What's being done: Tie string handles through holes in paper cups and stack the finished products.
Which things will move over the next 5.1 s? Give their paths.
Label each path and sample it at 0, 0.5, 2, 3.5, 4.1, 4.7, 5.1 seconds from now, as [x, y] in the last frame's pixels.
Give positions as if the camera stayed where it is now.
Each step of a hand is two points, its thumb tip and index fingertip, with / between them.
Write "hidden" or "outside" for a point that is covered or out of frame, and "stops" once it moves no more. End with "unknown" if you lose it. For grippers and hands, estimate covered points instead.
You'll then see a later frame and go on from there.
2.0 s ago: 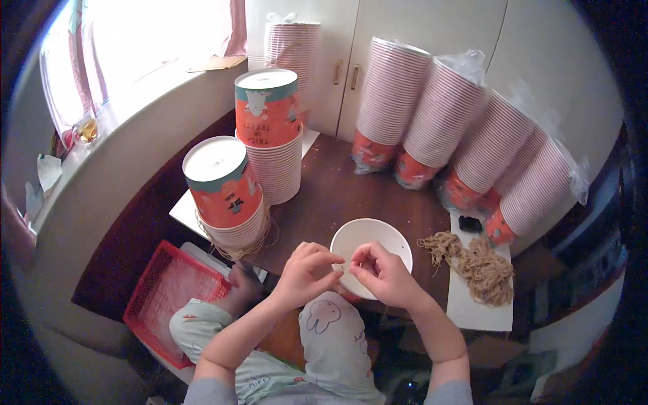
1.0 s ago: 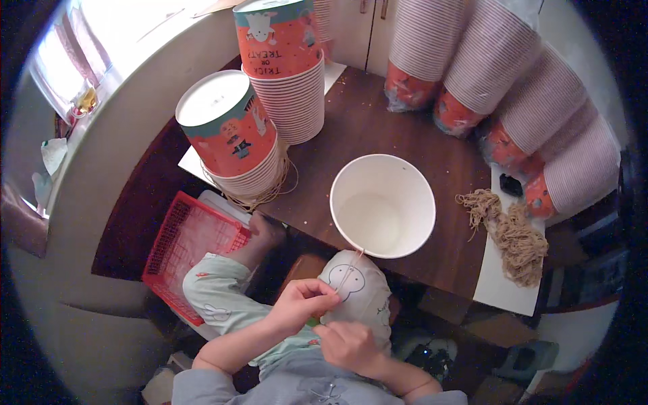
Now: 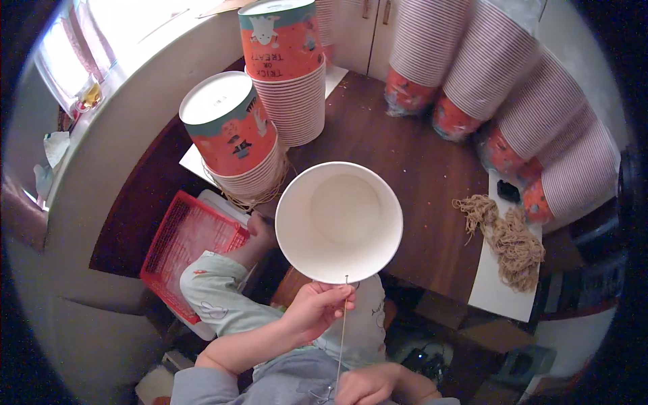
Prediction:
orange paper cup with string handle: [339, 223] [351, 211] [430, 236] [427, 232] [427, 232] [441, 235] [435, 234]
piece of twine: [343, 324] [369, 319] [415, 216] [385, 220] [383, 222] [389, 219] [417, 216]
left hand: [346, 288]/[352, 288] [345, 286]/[351, 291] [400, 232]/[406, 224] [375, 220]/[377, 212] [377, 225]/[379, 217] [364, 175]/[363, 183] [409, 222]/[408, 219]
right hand: outside outside [413, 205]/[416, 205] [397, 222]/[395, 218] [394, 223]/[392, 221] [422, 225]/[418, 213] [434, 216]/[425, 213]

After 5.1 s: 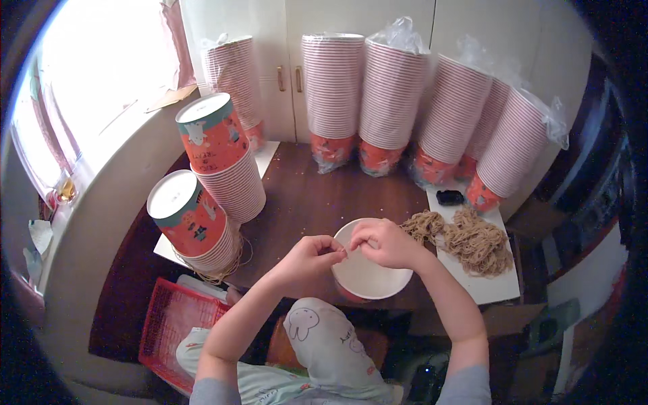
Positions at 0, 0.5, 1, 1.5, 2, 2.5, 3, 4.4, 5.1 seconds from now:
piece of twine: [348, 251] [348, 250] [338, 259] [339, 256] [334, 263] [331, 260] [339, 259] stops
left hand: [343, 258]/[344, 256] [334, 252]/[335, 255] [333, 261]/[327, 259] [334, 254]/[331, 256] [326, 268]/[325, 261] [323, 257]/[324, 250] [334, 261]/[335, 253] [337, 258]/[331, 252] [329, 254]/[323, 244]
right hand: [363, 247]/[355, 247] [365, 252]/[370, 250] [336, 271]/[342, 263] [336, 263]/[342, 251] [339, 263]/[345, 248] [341, 263]/[347, 246] [342, 263]/[349, 248] [350, 259]/[352, 255] [349, 263]/[351, 259]

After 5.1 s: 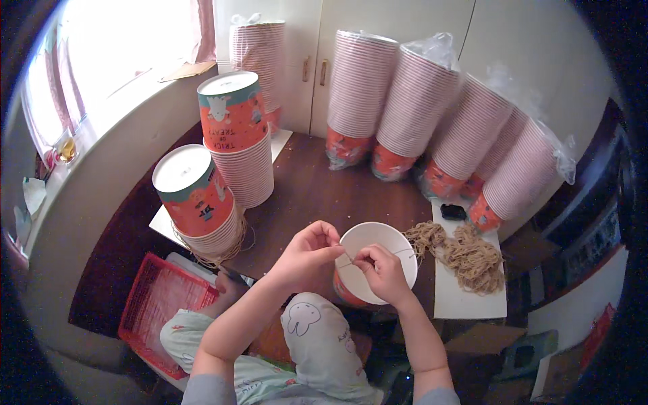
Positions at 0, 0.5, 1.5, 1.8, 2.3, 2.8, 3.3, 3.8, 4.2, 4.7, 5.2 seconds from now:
piece of twine: [349, 259] [359, 262] [360, 261] [359, 262] [366, 259] [363, 260] [372, 251] [356, 260] [341, 265] [338, 269] [337, 268]
left hand: [341, 251]/[336, 240] [355, 269]/[351, 261] [354, 254]/[352, 255] [351, 255]/[349, 255] [359, 264]/[358, 254] [353, 265]/[351, 260] [337, 273]/[336, 271] [334, 275]/[337, 261] [334, 267]/[333, 261] [325, 270]/[323, 268] [324, 270]/[322, 269]
right hand: [357, 262]/[360, 258] [364, 259]/[368, 256] [366, 261]/[369, 258] [367, 262]/[370, 260] [368, 256]/[369, 254] [370, 258]/[372, 256] [433, 218]/[429, 222] [396, 250]/[399, 240] [344, 272]/[341, 263] [346, 268]/[347, 267] [348, 267]/[352, 267]

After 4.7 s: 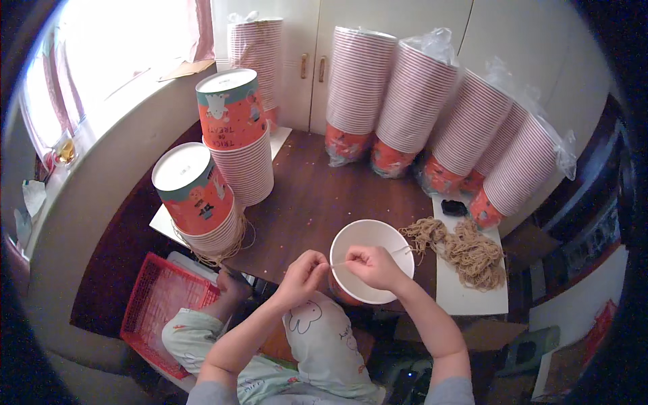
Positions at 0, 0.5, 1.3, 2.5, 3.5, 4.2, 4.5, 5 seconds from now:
orange paper cup with string handle: [371, 262] [369, 263] [213, 137] [163, 177] [189, 185] stops
piece of twine: [337, 265] [336, 265] [243, 270] [213, 273] hidden hidden hidden hidden
orange Halloween paper cup: [231, 108] [231, 108] [231, 108] [231, 108] [231, 108] [261, 99] [259, 29] [322, 50]
orange Halloween paper cup: hidden hidden hidden hidden hidden hidden [266, 110] [255, 138]
orange Halloween paper cup: hidden hidden hidden hidden hidden hidden [264, 98] [290, 142]
left hand: [324, 266]/[322, 265] [323, 267]/[321, 266] [185, 175]/[184, 174] [182, 177]/[162, 150] [221, 107]/[211, 79] [243, 92]/[232, 80] [228, 24]/[215, 11] [284, 32]/[269, 11]
right hand: [345, 265]/[346, 264] [347, 264]/[351, 263] [267, 311]/[263, 305] [239, 300]/[230, 289] [271, 317]/[274, 313] [280, 311]/[287, 310] [273, 300]/[275, 295] [350, 148]/[320, 140]

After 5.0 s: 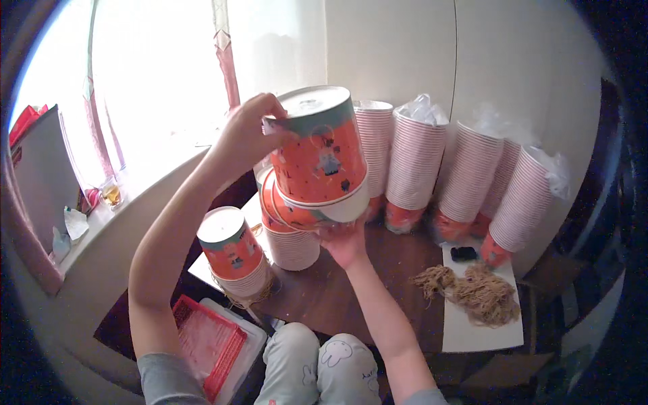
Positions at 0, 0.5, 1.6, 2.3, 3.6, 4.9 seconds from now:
orange Halloween paper cup: [318, 147] [378, 193] [404, 176] [357, 196] [368, 202] [345, 195]
orange Halloween paper cup: [275, 213] [326, 231] [348, 242] stops
orange Halloween paper cup: [309, 210] [372, 246] [416, 238] [391, 241] stops
orange Halloween paper cup: hidden hidden [406, 222] [360, 234] [445, 245] [414, 286]
left hand: [290, 137]/[278, 119] [363, 192]/[356, 174] [388, 186]/[380, 172] [353, 197]/[344, 187] [361, 198]/[363, 187] [329, 241]/[328, 234]
right hand: [357, 212]/[334, 206] [391, 251]/[368, 242] [439, 239]/[430, 230] [405, 248]/[410, 247] [456, 262]/[451, 255] [428, 278]/[421, 268]

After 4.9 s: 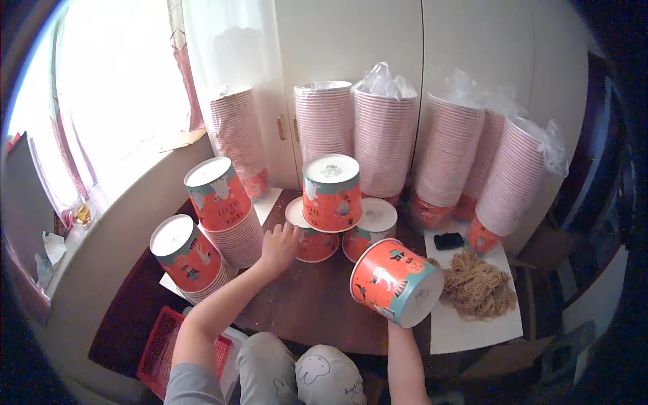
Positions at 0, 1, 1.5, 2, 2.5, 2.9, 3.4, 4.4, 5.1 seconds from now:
orange Halloween paper cup: [312, 239] [273, 219] stops
orange Halloween paper cup: [369, 229] [369, 229] [329, 229] [326, 227] [321, 229] stops
orange Halloween paper cup: [396, 282] [368, 252] [399, 236] [383, 230] [375, 231] [375, 230] [376, 231] stops
orange Halloween paper cup: [218, 194] [218, 194] [218, 194] [218, 194] [218, 194] [208, 196] [205, 169] [352, 193] [352, 193]
orange Halloween paper cup: hidden hidden hidden hidden hidden hidden [217, 204] [217, 204] [203, 121]
left hand: [294, 241]/[292, 233] [309, 256]/[291, 235] [324, 270]/[325, 249] [322, 269]/[323, 248] [314, 267]/[311, 251] [213, 181]/[211, 173] [202, 156]/[199, 151] [319, 173]/[311, 159] [202, 109]/[200, 105]
right hand: [411, 272]/[402, 262] [405, 244]/[395, 236] [423, 238]/[413, 232] [411, 243]/[406, 237] [399, 249]/[404, 246] [378, 269]/[390, 256] [375, 271]/[387, 258] [374, 273]/[385, 262] [371, 272]/[380, 261]

